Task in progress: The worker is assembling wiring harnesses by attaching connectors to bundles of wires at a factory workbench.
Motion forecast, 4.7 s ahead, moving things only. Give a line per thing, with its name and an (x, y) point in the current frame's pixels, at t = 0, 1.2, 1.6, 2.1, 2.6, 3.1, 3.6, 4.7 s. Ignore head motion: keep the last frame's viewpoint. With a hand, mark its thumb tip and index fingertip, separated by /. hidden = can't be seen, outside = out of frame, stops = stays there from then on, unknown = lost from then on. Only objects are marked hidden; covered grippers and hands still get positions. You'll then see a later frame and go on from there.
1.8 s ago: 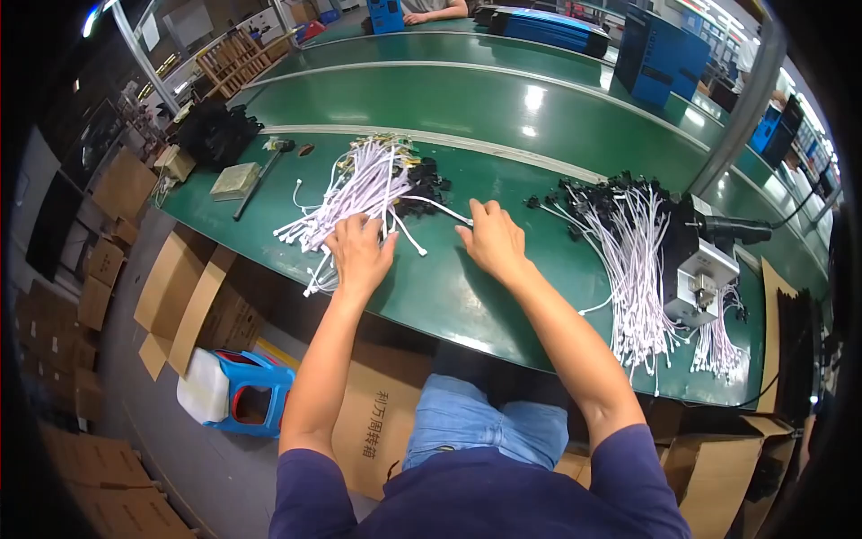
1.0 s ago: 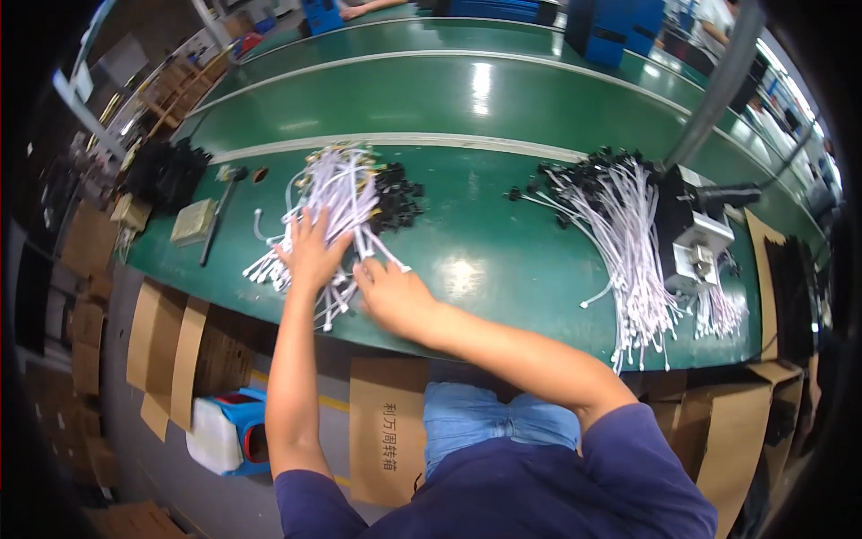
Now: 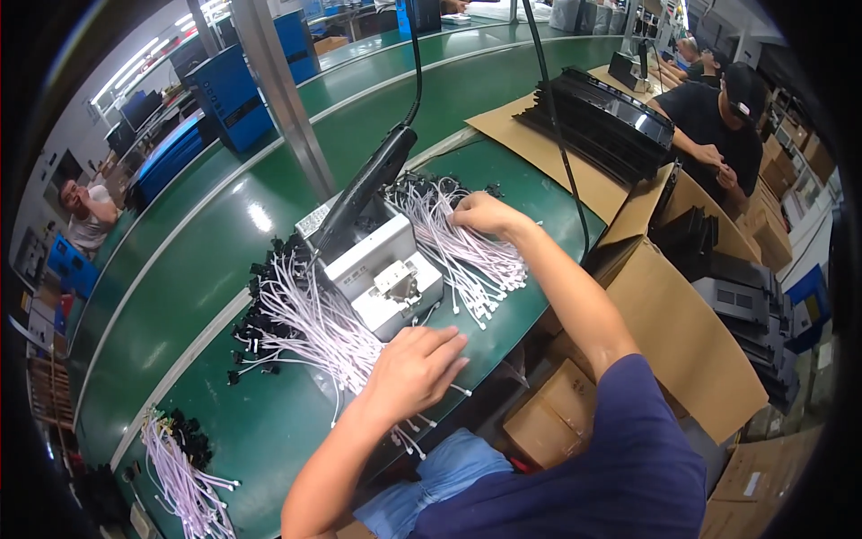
bunch of white wires with black sockets: (478, 229) (494, 225) (495, 213) (507, 153) (506, 156) (535, 106) (545, 262) (282, 479)
left hand: (458, 362)/(463, 340) (483, 245)/(475, 232) (487, 239)/(484, 224) (484, 236)/(476, 234) (503, 243)/(497, 241) (499, 239)/(494, 232) (472, 424)/(470, 387) (256, 522)/(251, 519)
right hand: (449, 222)/(459, 226) (470, 214)/(475, 219) (475, 200)/(476, 209) (479, 143)/(480, 154) (493, 144)/(491, 156) (521, 87)/(515, 98) (538, 223)/(515, 237) (318, 431)/(329, 397)

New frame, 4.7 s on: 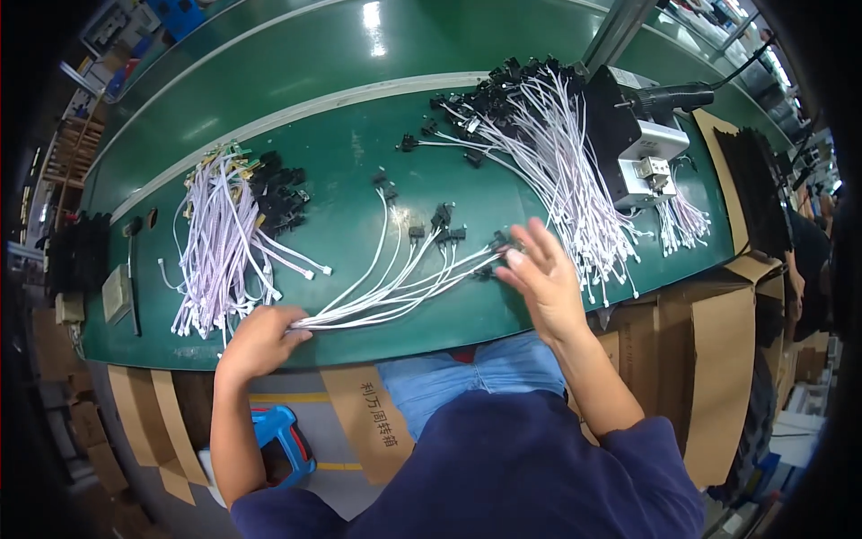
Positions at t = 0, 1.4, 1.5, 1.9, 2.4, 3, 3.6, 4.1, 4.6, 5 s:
white wire with black socket: (374, 259) (374, 259) (374, 259) (374, 259) (374, 259) (395, 262) (406, 191) (388, 198) (408, 190) (385, 206)
small black plastic cover: hidden (330, 164) (339, 168) (474, 260) (482, 272) (379, 199) (425, 181) (420, 187) (427, 181) (425, 177)
left hand: (308, 335)/(301, 328) (317, 288)/(297, 259) (327, 254)/(318, 234) (463, 262)/(474, 250) (476, 292)/(475, 259) (383, 213)/(376, 192) (423, 196)/(415, 146) (414, 205)/(393, 153) (416, 197)/(433, 133) (428, 191)/(436, 133)
right hand: (512, 252)/(520, 224) (340, 175)/(332, 165) (351, 167)/(340, 162) (487, 274)/(479, 236) (494, 280)/(477, 253) (442, 183)/(428, 168) (444, 196)/(440, 187) (449, 206)/(440, 194) (446, 199)/(440, 190) (418, 187)/(445, 195)

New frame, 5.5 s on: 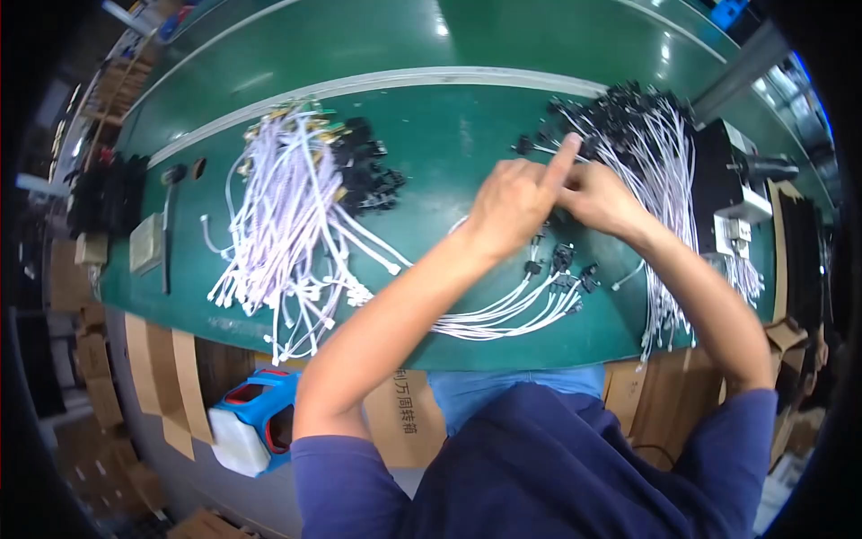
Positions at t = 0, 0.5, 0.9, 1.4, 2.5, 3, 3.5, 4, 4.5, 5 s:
white wire with black socket: (458, 224) (437, 215) stops
white wire with black socket: hidden (501, 304) (501, 304) hidden (475, 273) (487, 235) (480, 241) (475, 230) (471, 220) (466, 210)
small black plastic cover: hidden hidden hidden (538, 238) (522, 214) (527, 221) (529, 222) (535, 213) (541, 204) (547, 195)
left hand: (542, 194)/(572, 134) (411, 178)/(418, 156) (402, 164)/(408, 154) (527, 250)/(529, 214) (522, 225)/(525, 203) (521, 236)/(509, 171) (521, 235)/(533, 163) (528, 232)/(553, 172) (538, 221)/(564, 166) (384, 158)/(393, 146)
right hand: (549, 188)/(565, 196) (552, 170)/(559, 153) (572, 208)/(567, 196) (555, 253)/(553, 220) (544, 235)/(543, 225) (549, 244)/(544, 229) (548, 245)/(543, 231) (533, 230)/(551, 228) (538, 213)/(553, 222) (558, 204)/(562, 193)

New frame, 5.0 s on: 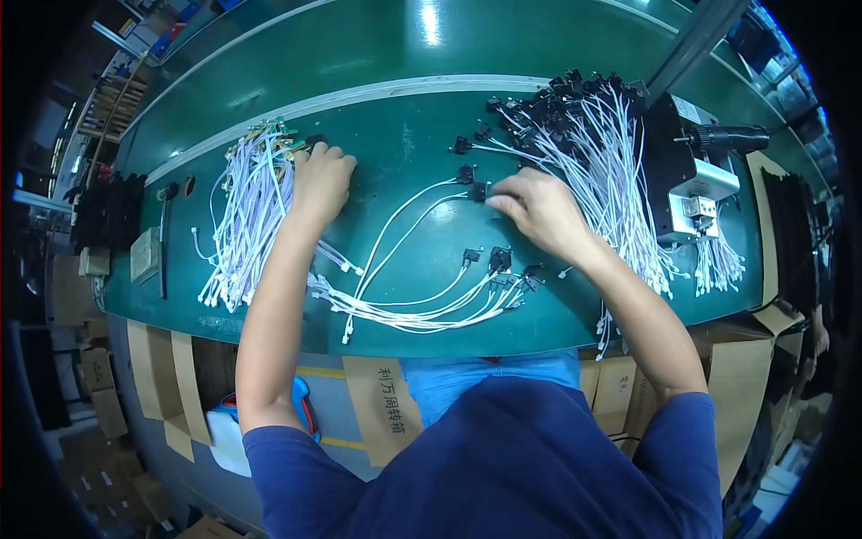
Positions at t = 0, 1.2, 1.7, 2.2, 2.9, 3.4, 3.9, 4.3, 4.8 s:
white wire with black socket: hidden (438, 250) (451, 242) (461, 240) (430, 248) (407, 254) (422, 250) stops
white wire with black socket: hidden hidden hidden hidden hidden hidden (443, 311) (449, 293) (483, 309)
small black plastic cover: hidden (463, 237) (476, 232) (483, 231) (487, 225) (490, 222) stops
small black plastic cover: hidden hidden hidden hidden hidden hidden (324, 144) (395, 192) (431, 254)
left hand: (344, 173)/(353, 162) (454, 247)/(460, 226) (465, 252)/(455, 188) (466, 247)/(471, 176) (473, 236)/(491, 186) (400, 180)/(407, 155) (327, 150)/(329, 136) (401, 200)/(388, 184) (442, 260)/(431, 239)
right hand: (496, 203)/(503, 192) (494, 255)/(489, 241) (496, 261)/(485, 242) (495, 256)/(486, 239) (479, 227)/(502, 223) (492, 219)/(510, 225) (538, 246)/(537, 236) (509, 258)/(506, 241) (521, 294)/(522, 271)

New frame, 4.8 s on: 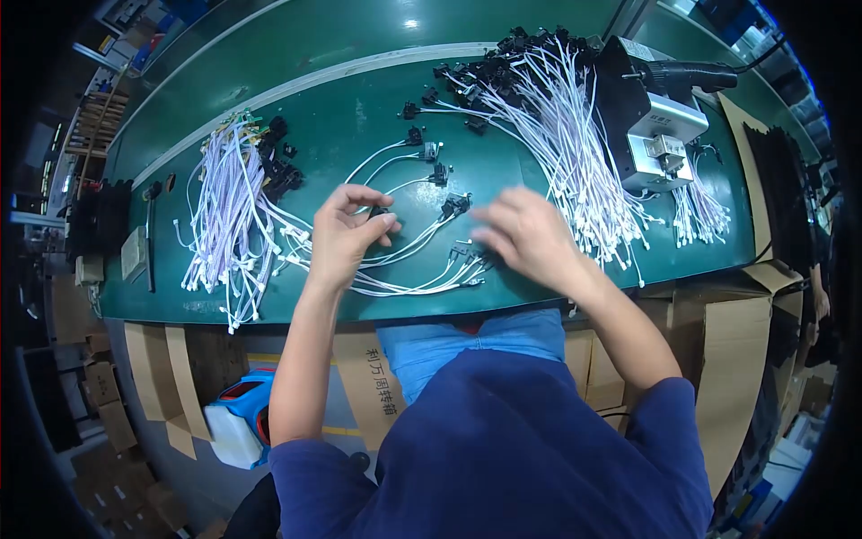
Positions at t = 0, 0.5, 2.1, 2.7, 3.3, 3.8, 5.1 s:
white wire with black socket: (407, 247) (407, 247) (442, 204) (414, 223) (388, 242) (395, 243) (395, 243)
white wire with black socket: hidden hidden hidden hidden (401, 256) (396, 259) (419, 238)
small black plastic cover: (379, 213) (399, 218) (445, 202) hidden hidden (444, 185) (444, 185)
small black plastic cover: hidden hidden hidden hidden hidden (341, 163) (449, 219)
left hand: (390, 218)/(378, 199) (407, 228)/(401, 205) (434, 219)/(440, 153) (444, 205)/(446, 156) (318, 148)/(300, 140) (351, 173)/(352, 144) (444, 240)/(437, 179)
right hand: (473, 246)/(472, 222) (471, 211)/(477, 202) (457, 221)/(454, 208) (445, 206)/(454, 190) (456, 187)/(478, 183) (458, 231)/(459, 224) (477, 246)/(467, 229)

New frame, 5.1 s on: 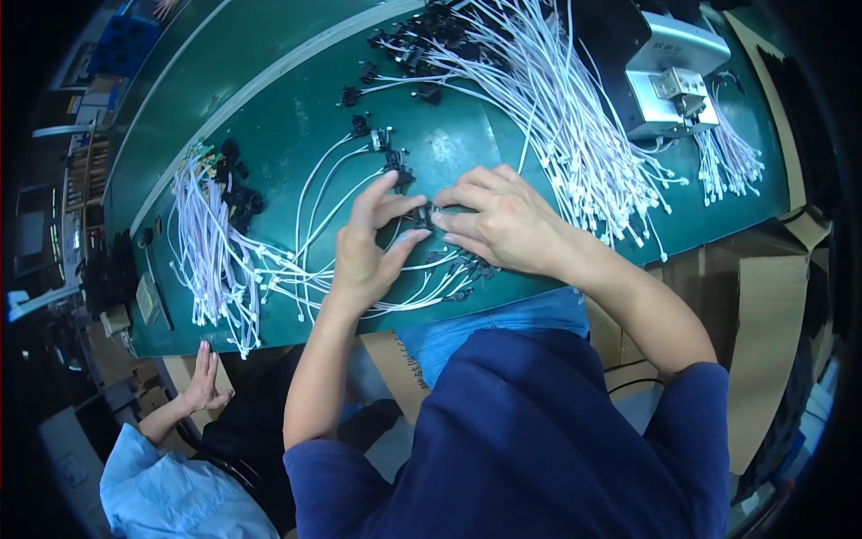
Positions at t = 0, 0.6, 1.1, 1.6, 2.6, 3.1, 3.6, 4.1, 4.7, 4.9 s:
white wire with black socket: (395, 236) (397, 222) hidden hidden (374, 258) (374, 258) (374, 258) (374, 258) hidden hidden
white wire with black socket: hidden hidden hidden hidden (382, 264) (395, 258) (392, 255) (388, 238) (429, 225) (403, 240)
small black plastic cover: (419, 214) (424, 213) hidden hidden (407, 198) stops
small black plastic cover: hidden hidden hidden hidden hidden (317, 221) (334, 266) (358, 268) (417, 247) (424, 232)
left hand: (421, 235)/(393, 172) (416, 230)/(418, 155) (425, 218)/(435, 153) (449, 209)/(435, 150) (255, 172)/(250, 156) (313, 228)/(314, 198) (308, 260)/(334, 252) (346, 255)/(350, 238) (423, 261)/(414, 230) (429, 249)/(409, 203)
right hand: (457, 239)/(442, 221) (452, 242)/(442, 222) (445, 207)/(467, 204) (471, 205)/(470, 209) (440, 190)/(451, 153) (469, 232)/(470, 216) (466, 234)/(479, 230) (448, 200)/(453, 191) (473, 221)/(467, 213) (476, 226)/(467, 215)

